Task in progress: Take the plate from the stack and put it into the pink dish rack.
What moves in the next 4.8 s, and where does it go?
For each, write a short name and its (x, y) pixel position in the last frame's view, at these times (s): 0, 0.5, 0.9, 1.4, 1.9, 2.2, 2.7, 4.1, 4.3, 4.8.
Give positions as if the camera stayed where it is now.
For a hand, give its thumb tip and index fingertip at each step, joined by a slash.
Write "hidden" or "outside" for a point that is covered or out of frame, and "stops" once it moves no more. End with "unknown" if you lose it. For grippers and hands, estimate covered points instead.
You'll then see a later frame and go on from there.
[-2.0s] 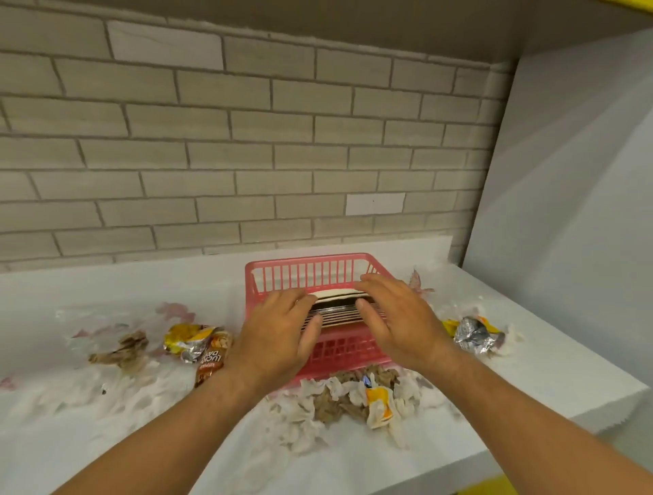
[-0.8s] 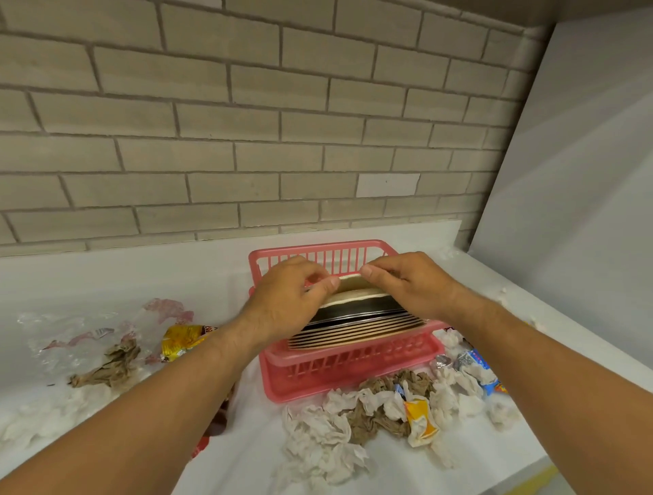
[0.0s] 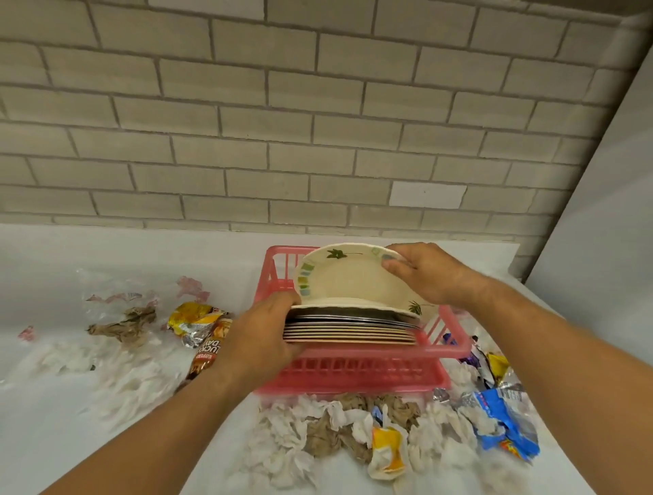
cream plate with leaf pattern: (357, 281) (405, 267) (419, 267) (409, 277) (423, 241) (412, 264) (420, 281) (396, 243) stops
cream plate with leaf pattern: (355, 305) (376, 281) (344, 250) (306, 294) (301, 291) (300, 289) (300, 282) (334, 251) (373, 231) (390, 280)
steel plate: (352, 313) (374, 286) (335, 252) (298, 298) (291, 299) (290, 301) (291, 300) (294, 292) stops
tan plate: hidden (360, 316) (312, 259) (276, 296) hidden hidden hidden hidden hidden hidden
left hand: (311, 342)/(304, 303) (315, 296)/(317, 288) (307, 212)/(324, 202) (290, 260)/(316, 252) (282, 276)/(311, 250) (295, 261)/(317, 242) (300, 259)/(293, 212) (294, 249)/(303, 220) stops
right hand: (384, 257)/(377, 263) (440, 251)/(429, 244) (454, 254)/(442, 242) (440, 269)/(431, 254) (459, 233)/(449, 218) (443, 256)/(438, 238) (452, 286)/(445, 273) (362, 241)/(361, 219) (405, 219)/(400, 196) (419, 265)/(417, 243)

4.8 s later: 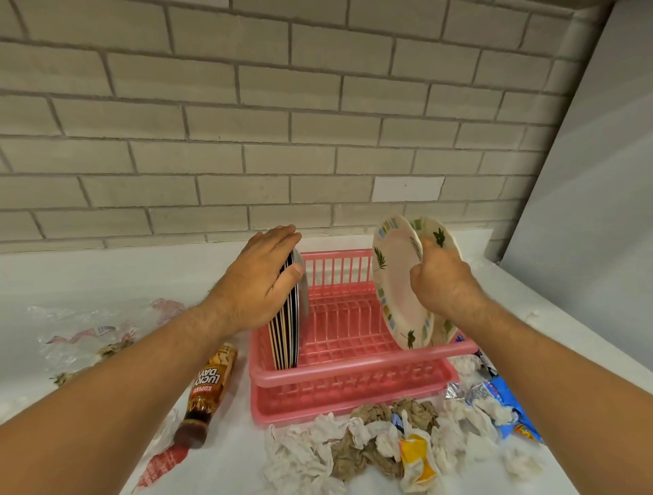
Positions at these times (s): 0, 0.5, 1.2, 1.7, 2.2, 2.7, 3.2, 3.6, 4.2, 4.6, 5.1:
cream plate with leaf pattern: (399, 284) (407, 284) (409, 282) (400, 266) stops
steel plate: (302, 304) (309, 302) (308, 299) (302, 293) (283, 297) (280, 289) (311, 269) (389, 262) (396, 287) stops
steel plate: hidden hidden hidden hidden hidden (277, 306) (290, 299) (295, 299) stops
left hand: (297, 261)/(299, 229) (299, 262)/(300, 228) (299, 261)/(296, 225) (295, 261)/(301, 236) (287, 257)/(292, 232) (280, 255)/(285, 236) (291, 259)/(294, 238) stops
right hand: (423, 264)/(417, 242) (427, 273)/(428, 235) (420, 289)/(436, 267) (333, 274)/(327, 277) (296, 275)/(289, 269) (298, 275)/(292, 273) (340, 245)/(340, 217) (414, 231)/(400, 181) (417, 243)/(410, 235) (419, 245)/(417, 235) (402, 244)/(410, 223)

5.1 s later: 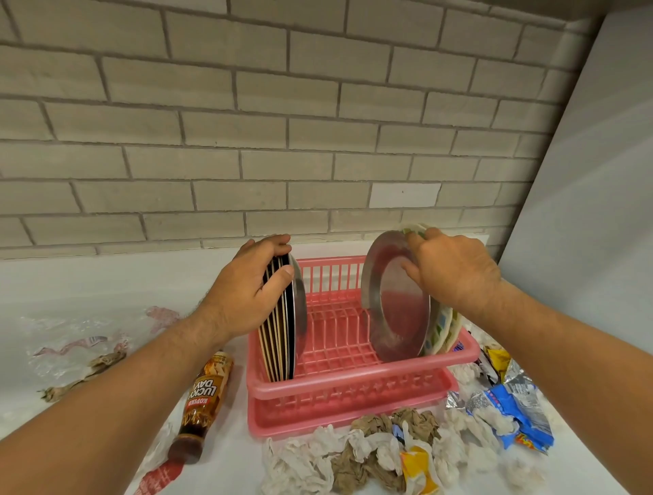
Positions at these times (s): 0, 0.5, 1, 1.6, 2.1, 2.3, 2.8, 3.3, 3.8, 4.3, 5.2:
steel plate: (396, 296) (414, 334) stops
steel plate: (299, 310) (300, 316) (302, 304) (343, 222) (371, 293) (377, 297) (381, 298) (397, 331) stops
steel plate: hidden hidden (291, 324) (292, 310) (293, 309) (293, 308) (293, 309) (295, 309) (287, 313) (295, 309) (358, 274)
left hand: (288, 266)/(291, 247) (283, 261)/(293, 244) (282, 263)/(291, 238) (283, 265)/(285, 241) (283, 266)/(285, 241) (283, 264)/(286, 241) (282, 264)/(287, 242) (278, 264)/(287, 243) (278, 262)/(282, 237) (286, 263)/(297, 242) (287, 266)/(288, 245)
right hand: (401, 252)/(409, 230) (302, 279)/(298, 263) (307, 281)/(310, 249) (369, 177)/(358, 144) (393, 262)/(380, 216) (407, 266)/(391, 232) (403, 258)/(401, 246) (341, 267)/(350, 267) (277, 280)/(280, 261) (294, 268)/(297, 270) (369, 231)/(361, 216)

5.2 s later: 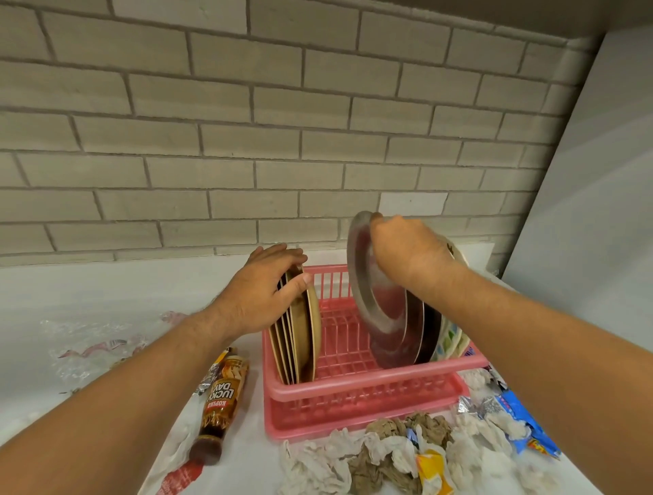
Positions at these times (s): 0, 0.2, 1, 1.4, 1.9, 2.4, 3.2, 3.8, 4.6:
steel plate: (373, 280) (375, 299) (382, 306) (386, 304) (398, 342) stops
tan plate: (310, 327) (311, 326) (316, 326) (318, 325) (322, 325) (336, 298) (361, 309) (367, 311) (380, 309)
tan plate: (296, 337) (296, 336) (297, 336) (298, 336) (301, 330) (309, 324) stops
left hand: (305, 272)/(305, 252) (306, 271)/(306, 252) (306, 271)/(306, 253) (306, 269)/(308, 254) (298, 259)/(311, 247) (303, 262)/(305, 248) stops
right hand: (384, 239)/(376, 225) (382, 258)/(373, 238) (398, 263)/(392, 245) (367, 238)/(375, 233) (311, 287)/(311, 283) (351, 264)/(349, 250) (368, 277)/(360, 251) (380, 288)/(372, 258) (382, 281)/(380, 250)

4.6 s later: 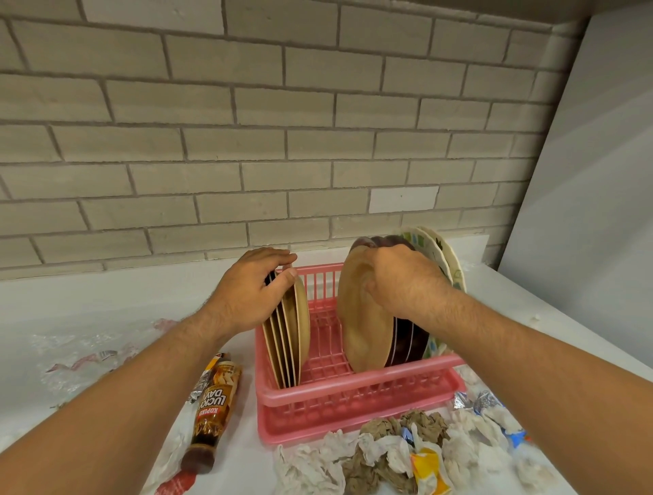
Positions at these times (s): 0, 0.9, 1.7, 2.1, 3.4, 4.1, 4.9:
tan plate: (364, 309) (375, 337) stops
tan plate: (302, 327) (295, 333) (319, 285) (339, 294) (352, 313) (374, 347) (374, 347)
tan plate: (292, 337) (286, 337) (291, 328) (291, 326) (292, 326) (288, 334) (313, 255)
tan plate: (285, 341) (278, 340) (281, 338) (281, 337) (283, 337) (278, 339) (289, 326)
left hand: (292, 266)/(294, 250) (274, 258)/(290, 252) (276, 263)/(276, 249) (276, 264)/(276, 250) (276, 263)/(276, 251) (269, 263)/(279, 251) (276, 268)/(278, 258)
right hand: (370, 279)/(367, 249) (285, 292)/(280, 288) (341, 249)/(338, 241) (359, 265)/(353, 247) (376, 292)/(373, 265) (277, 301)/(273, 285) (335, 211)/(336, 216)

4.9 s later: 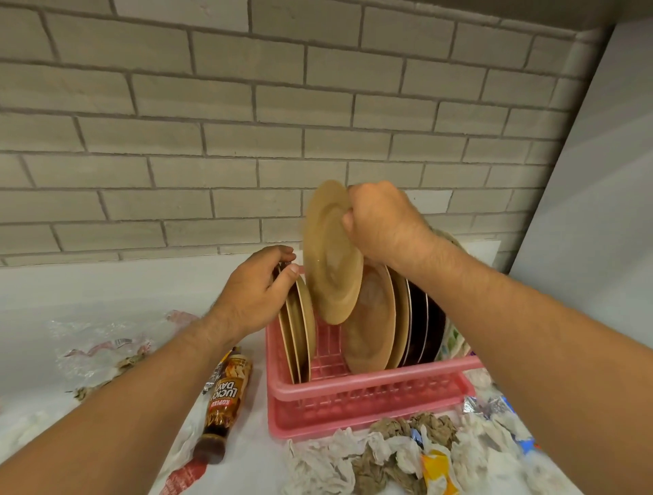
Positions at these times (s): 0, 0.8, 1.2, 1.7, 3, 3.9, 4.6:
tan plate: (333, 253) (353, 312) (356, 313) (375, 351) stops
tan plate: (305, 322) (307, 320) (307, 321) (311, 331) (343, 315) (353, 348) (353, 348)
tan plate: (295, 332) (295, 331) (295, 331) (298, 330) (301, 324) (310, 321) (325, 310)
tan plate: (286, 339) (286, 340) (286, 340) (289, 338) (290, 333) (292, 328) (293, 326)
right hand: (356, 210)/(355, 215) (375, 289)/(370, 268) (358, 270)/(362, 261) (307, 298)/(306, 278) (368, 292)/(366, 284) (304, 266)/(307, 267) (332, 279)/(330, 267)

